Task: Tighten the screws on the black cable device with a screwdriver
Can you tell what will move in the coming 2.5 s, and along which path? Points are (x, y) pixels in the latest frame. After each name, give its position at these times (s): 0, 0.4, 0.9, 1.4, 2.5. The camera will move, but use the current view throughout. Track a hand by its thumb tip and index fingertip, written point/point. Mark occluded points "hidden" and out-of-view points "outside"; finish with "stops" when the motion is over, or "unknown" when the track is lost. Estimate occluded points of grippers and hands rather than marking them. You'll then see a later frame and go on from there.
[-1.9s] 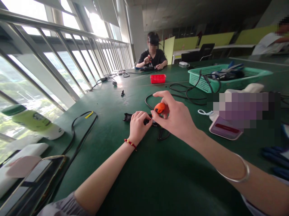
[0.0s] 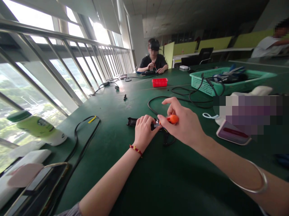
orange-handled screwdriver: (171, 120) (171, 121) (171, 121) (166, 114) (167, 115)
right hand: (160, 117)/(162, 107) (159, 119)/(161, 110) (159, 118)/(160, 114) (161, 121)/(161, 107) (162, 120)/(161, 108)

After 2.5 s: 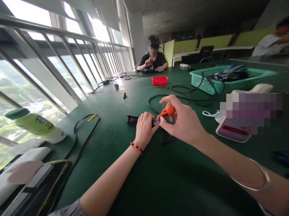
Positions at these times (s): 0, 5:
orange-handled screwdriver: (167, 112) (180, 140)
right hand: (161, 118)/(161, 105) (176, 143)/(175, 141)

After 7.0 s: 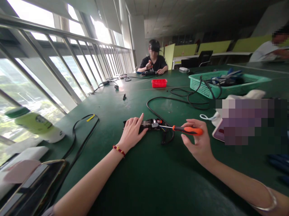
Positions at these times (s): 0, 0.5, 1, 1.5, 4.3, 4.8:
orange-handled screwdriver: (182, 129) (182, 137) (181, 135) (182, 138) hidden hidden
black device with cable: (145, 125) (145, 125) (145, 125) (146, 125) (145, 127) (137, 133)
left hand: (147, 128)/(143, 115) (147, 129)/(147, 115) (146, 128)/(147, 117) (146, 128)/(147, 118) (146, 130)/(146, 121) (142, 137)/(136, 138)
right hand: (182, 135)/(187, 123) (180, 138)/(185, 123) (176, 140)/(184, 121) (178, 137)/(178, 131) unknown

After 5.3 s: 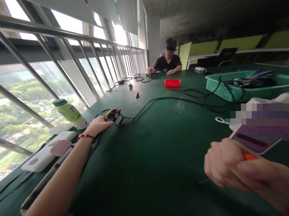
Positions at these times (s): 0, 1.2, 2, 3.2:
orange-handled screwdriver: (242, 160) (198, 152) (203, 157) (205, 159)
black device with cable: hidden (126, 107) (161, 127) (161, 127)
right hand: (245, 175)/(262, 190) (186, 128)/(201, 142) (187, 131)/(205, 147) (185, 134)/(204, 149)

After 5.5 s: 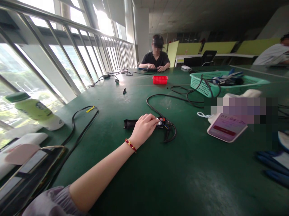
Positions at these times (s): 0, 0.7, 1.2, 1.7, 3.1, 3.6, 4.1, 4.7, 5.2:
left hand: (158, 123)/(159, 122) (156, 121)/(159, 120) (157, 122)/(158, 124) (158, 123)/(158, 117) (155, 127)/(159, 130) (160, 129)/(162, 128) (162, 128)/(161, 129) stops

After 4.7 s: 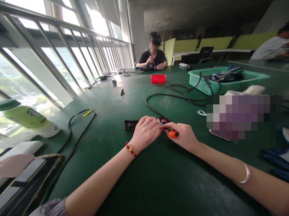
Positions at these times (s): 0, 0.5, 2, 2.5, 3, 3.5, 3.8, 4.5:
orange-handled screwdriver: (174, 134) (175, 133) (182, 160) (182, 143) (180, 140) (182, 136) (180, 138) (178, 141)
left hand: (162, 129)/(161, 128) (164, 129)/(162, 129) (155, 126)/(155, 115) (154, 125)/(153, 115) (154, 125)/(154, 115) (154, 126)/(155, 116) stops
right hand: (166, 132)/(162, 128) (166, 130)/(164, 128) (174, 165)/(169, 153) (179, 144)/(178, 142) (178, 142)/(176, 139) (181, 140)/(184, 130) (179, 140)/(180, 133) (176, 144)/(178, 136)

